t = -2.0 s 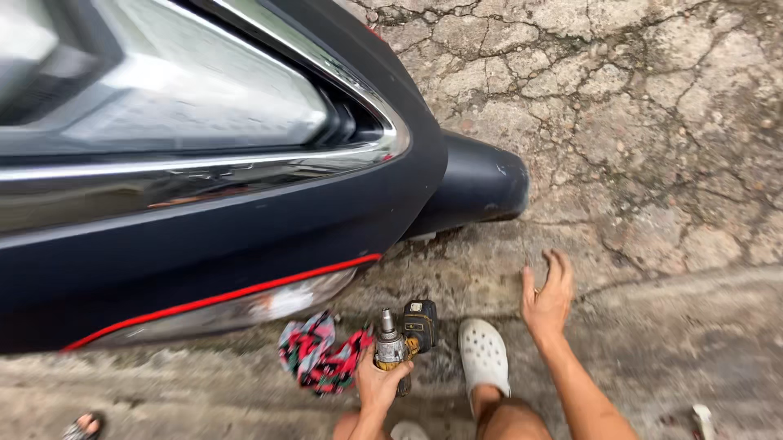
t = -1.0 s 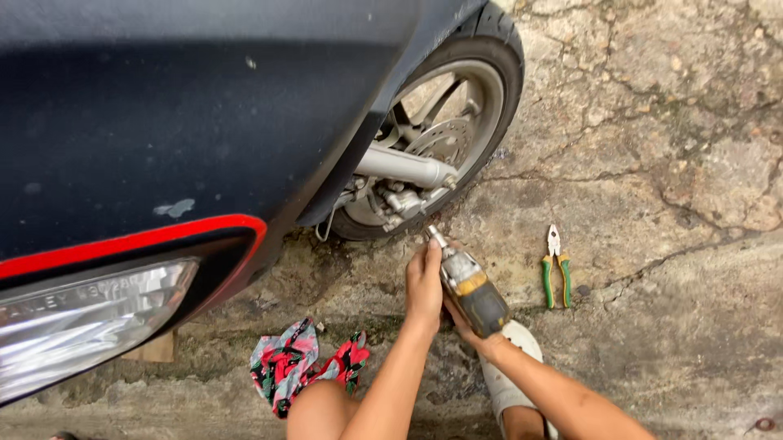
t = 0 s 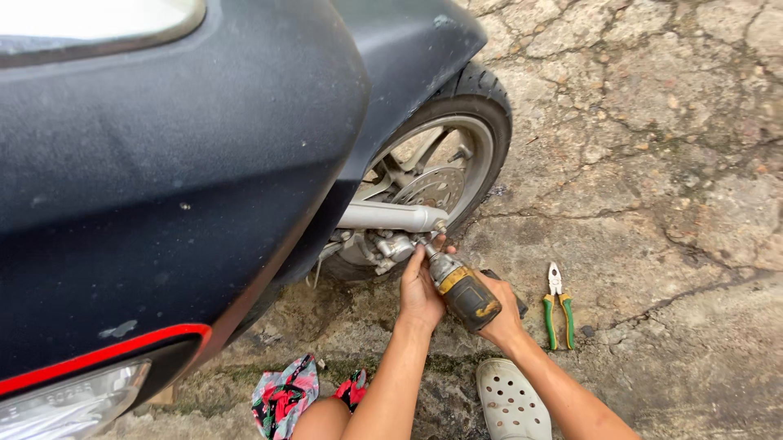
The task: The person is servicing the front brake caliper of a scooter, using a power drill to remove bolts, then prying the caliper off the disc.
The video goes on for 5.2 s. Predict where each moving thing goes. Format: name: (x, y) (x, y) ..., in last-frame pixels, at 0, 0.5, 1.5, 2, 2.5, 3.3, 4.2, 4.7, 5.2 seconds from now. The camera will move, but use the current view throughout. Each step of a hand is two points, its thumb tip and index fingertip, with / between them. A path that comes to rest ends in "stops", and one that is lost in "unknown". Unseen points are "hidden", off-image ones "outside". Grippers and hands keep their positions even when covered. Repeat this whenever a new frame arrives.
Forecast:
yellow cordless impact drill: (467, 293) (482, 324) (435, 285) (476, 302) (629, 277) stops
green-handled pliers: (558, 304) (558, 304) (558, 304) (558, 304) (558, 304) (484, 305) (419, 272) (429, 267) (425, 268)
small silver bolt: hidden hidden hidden hidden (466, 303) hidden (470, 288) stops
small silver bolt: hidden hidden hidden hidden (458, 316) hidden (506, 318) stops
left hand: (422, 255)/(437, 248) (448, 255)/(452, 252) (391, 275)/(404, 273) (387, 243)/(412, 236) (465, 317)/(470, 301) (404, 244)/(391, 247) (403, 244)/(376, 237) (400, 244)/(380, 230) (403, 238)/(379, 225)
right hand: (457, 304)/(462, 299) (468, 321)/(480, 332) (439, 304)/(435, 282) (480, 300)/(463, 274) (614, 297)/(620, 248) (485, 351)/(481, 340) (408, 310)/(407, 295) (423, 309)/(420, 292) (411, 309)/(414, 292)

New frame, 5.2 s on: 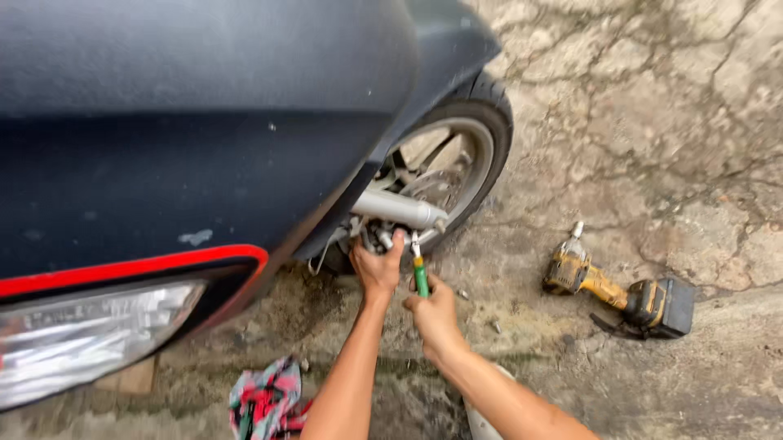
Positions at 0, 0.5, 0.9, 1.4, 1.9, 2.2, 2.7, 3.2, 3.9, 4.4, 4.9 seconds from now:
green-handled pliers: (420, 269) (425, 272) (423, 269) (401, 277) (412, 271) (407, 276) (433, 270) (481, 273) stops
left hand: (399, 240)/(374, 228) (394, 246)/(375, 245) (395, 244)/(375, 240) (393, 249)/(379, 250) (396, 238)/(378, 240) (388, 242)/(370, 241) (392, 246)/(378, 245) (401, 246)/(378, 222) (404, 242)/(380, 227) (404, 242)/(399, 249) (402, 253)/(375, 245)
right hand: (406, 308)/(409, 291) (418, 314)/(418, 303) (411, 311)/(417, 298) (386, 311)/(394, 302) (401, 303)/(408, 297) (396, 305)/(404, 300) (438, 303)/(447, 294) (487, 258)/(507, 235) (423, 134)/(449, 82) (415, 131)/(459, 73) (391, 142)/(415, 91)

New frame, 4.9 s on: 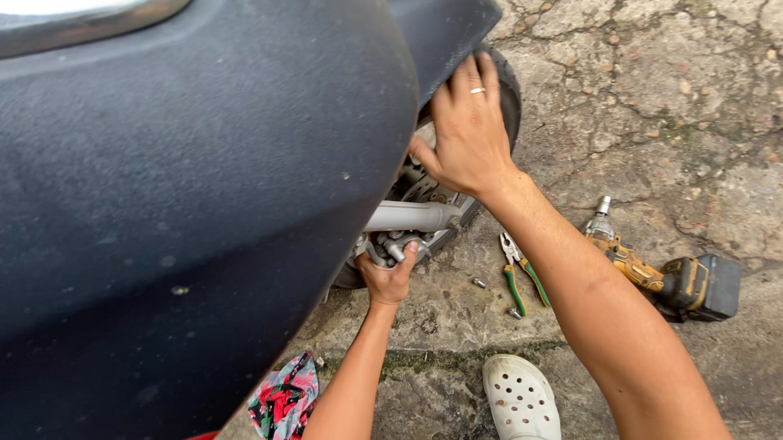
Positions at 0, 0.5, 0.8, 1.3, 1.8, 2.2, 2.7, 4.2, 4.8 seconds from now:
silver brake caliper: (393, 248) (389, 246) (395, 245) (398, 243) (394, 250) (403, 244) (414, 249) (408, 252) (399, 253)
scooter front wheel: (437, 189) (449, 167) (456, 164) (445, 172) (442, 180) (437, 179) (449, 174) (454, 165) (445, 161)
left hand: (413, 251)/(383, 242) (410, 248)/(375, 222) (415, 244)/(400, 242) (417, 245)/(398, 228) (414, 247)/(382, 230) (423, 244)/(398, 228) (423, 243)/(411, 231) (418, 250)/(399, 232) (415, 251)/(390, 237)
right hand: (394, 136)/(421, 72) (345, 113)/(357, 129) (381, 79)/(378, 83) (387, 94)/(394, 107) (432, 114)/(427, 134) (433, 64)/(428, 84) (461, 43)/(455, 55) (540, 97)/(523, 112) (439, 125)/(479, 46)

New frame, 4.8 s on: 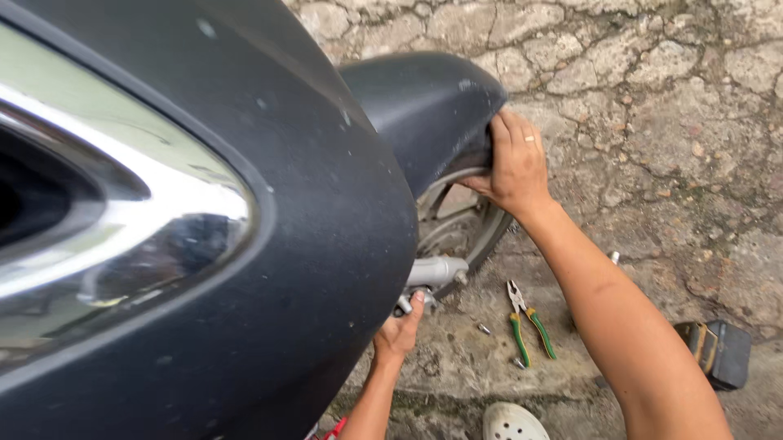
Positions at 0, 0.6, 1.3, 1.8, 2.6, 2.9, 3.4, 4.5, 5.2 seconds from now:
green-handled pliers: (525, 319) (525, 319) (525, 319) (525, 319) (526, 312) (516, 344) (455, 330) hidden (478, 344)
silver brake caliper: (409, 302) (408, 304) (407, 299) (403, 295) (408, 295) (431, 296) hidden hidden hidden
left hand: (424, 301)/(401, 284) (424, 302)/(394, 285) (421, 300)/(387, 281) (422, 304)/(385, 286) (425, 297)/(404, 278) (434, 290)/(436, 284) (423, 303)/(410, 291) (301, 370)/(240, 435) (373, 314)/(358, 372)
right hand: (453, 187)/(493, 121) (489, 192)/(525, 144) (479, 193)/(517, 125) (444, 194)/(443, 141) (517, 353)/(546, 337) (506, 386)/(513, 370) (439, 379)/(437, 343) (422, 349)/(421, 335) (463, 384)/(458, 364)

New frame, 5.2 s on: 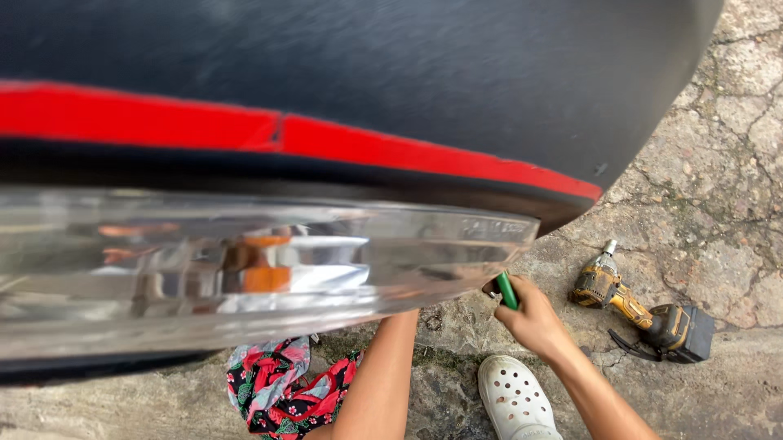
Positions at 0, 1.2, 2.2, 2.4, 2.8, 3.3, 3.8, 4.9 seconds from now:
green-handled pliers: (505, 290) hidden (501, 266) (508, 253) (516, 239) (509, 228) (490, 259) (509, 244)
silver brake caliper: hidden hidden hidden hidden hidden (466, 215) (466, 230) (460, 231)
left hand: (437, 232)/(430, 275) (434, 236)/(431, 240) (431, 235)/(409, 244) (430, 237)/(410, 243) (444, 208)/(428, 216) (465, 204)/(453, 222) (465, 198)/(450, 201) (474, 250)/(451, 228)
right hand: (496, 319)/(488, 303) (469, 278)/(454, 277) (477, 277)/(490, 261) (490, 272)/(499, 271) (515, 269)/(521, 261) (511, 264)/(515, 255) (471, 277)/(488, 260) (496, 296)/(503, 262)

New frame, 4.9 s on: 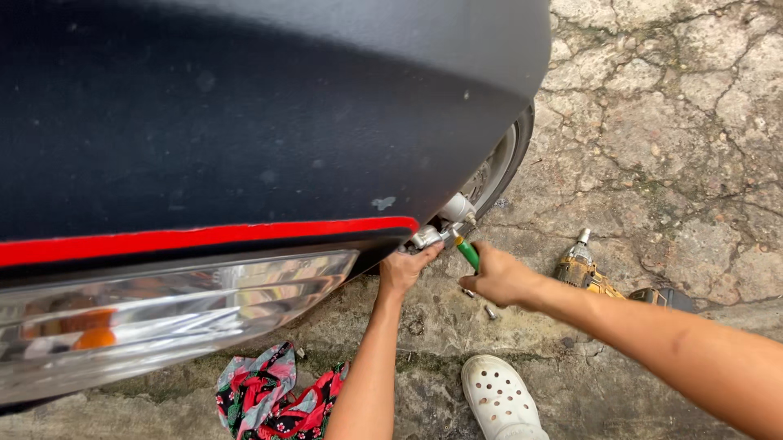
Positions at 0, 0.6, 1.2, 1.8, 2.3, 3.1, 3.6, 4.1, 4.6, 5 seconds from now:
silver brake caliper: (425, 237) (423, 238) (420, 243) (418, 237) (416, 238) (413, 235) (413, 238) (415, 237) (412, 242) (411, 230)
left hand: (439, 255)/(417, 234) (441, 236)/(419, 223) (434, 242)/(425, 231) (432, 236)/(406, 222) (433, 227)/(406, 214) (432, 231)/(407, 223) (429, 234)/(398, 218) (434, 234)/(396, 214) (427, 239)/(391, 226) (428, 233)/(405, 247)
right hand: (459, 300)/(468, 265) (452, 295)/(457, 287) (475, 288)/(475, 277) (472, 291)/(469, 284) (465, 297)/(466, 284) (479, 295)/(473, 282) (468, 297)/(464, 283) (457, 301)/(460, 288) (489, 293)/(477, 278) (449, 301)/(452, 288)

